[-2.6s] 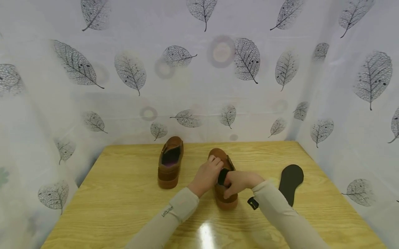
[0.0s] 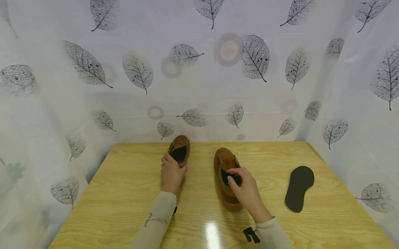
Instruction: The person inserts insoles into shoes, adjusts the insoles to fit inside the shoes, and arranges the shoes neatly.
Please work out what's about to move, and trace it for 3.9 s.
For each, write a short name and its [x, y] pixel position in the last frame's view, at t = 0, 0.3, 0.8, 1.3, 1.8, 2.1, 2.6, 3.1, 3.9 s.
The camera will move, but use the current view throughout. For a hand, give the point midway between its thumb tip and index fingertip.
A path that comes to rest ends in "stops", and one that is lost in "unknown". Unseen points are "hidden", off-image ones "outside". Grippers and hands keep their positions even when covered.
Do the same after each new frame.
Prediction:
brown leather shoe: [178, 160] [179, 159] [183, 164] [187, 169] [189, 173] [190, 175] stops
left hand: [177, 159] [178, 160] [183, 164] [187, 168] [189, 173] [190, 176] stops
right hand: [228, 175] [229, 176] [229, 176] [231, 176] [233, 176] [234, 176] [235, 177] [236, 177] [241, 177]

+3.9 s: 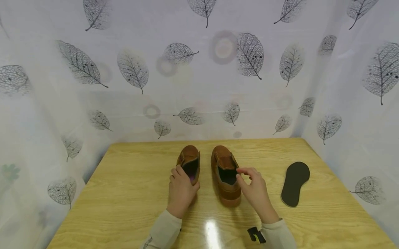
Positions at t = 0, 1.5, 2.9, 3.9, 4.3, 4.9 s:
black insole: [294, 183] [294, 181] [293, 182] [270, 162] [251, 158] [222, 164]
left hand: [189, 175] [184, 170] [187, 175] [193, 175] [194, 174] [197, 167]
right hand: [237, 174] [289, 184] [288, 185] [272, 172] [257, 170] [237, 177]

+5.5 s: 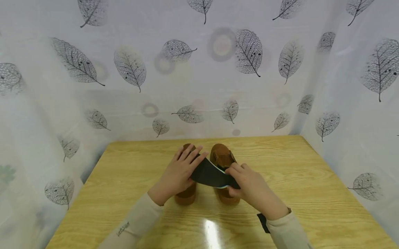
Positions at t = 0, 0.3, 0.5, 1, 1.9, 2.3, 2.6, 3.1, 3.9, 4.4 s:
black insole: [213, 176] [213, 176] [213, 176] [214, 175] [216, 181] [220, 190] [212, 199] [203, 195] [192, 187] [190, 183]
left hand: [200, 167] [200, 169] [200, 171] [203, 174] [196, 166] [180, 159] stops
right hand: [227, 181] [226, 181] [226, 179] [211, 176] [214, 180] [215, 183] [206, 188] [197, 186] [189, 182] [188, 178]

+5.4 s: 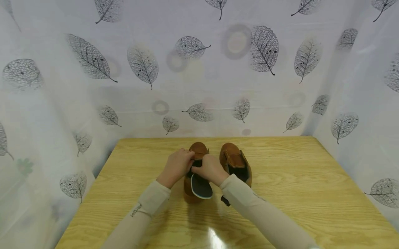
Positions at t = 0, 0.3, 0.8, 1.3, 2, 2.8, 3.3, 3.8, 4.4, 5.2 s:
right hand: [197, 171] [195, 170] [194, 172] [192, 179] [193, 179] [192, 175] [194, 184] [195, 184] [192, 177] [192, 184]

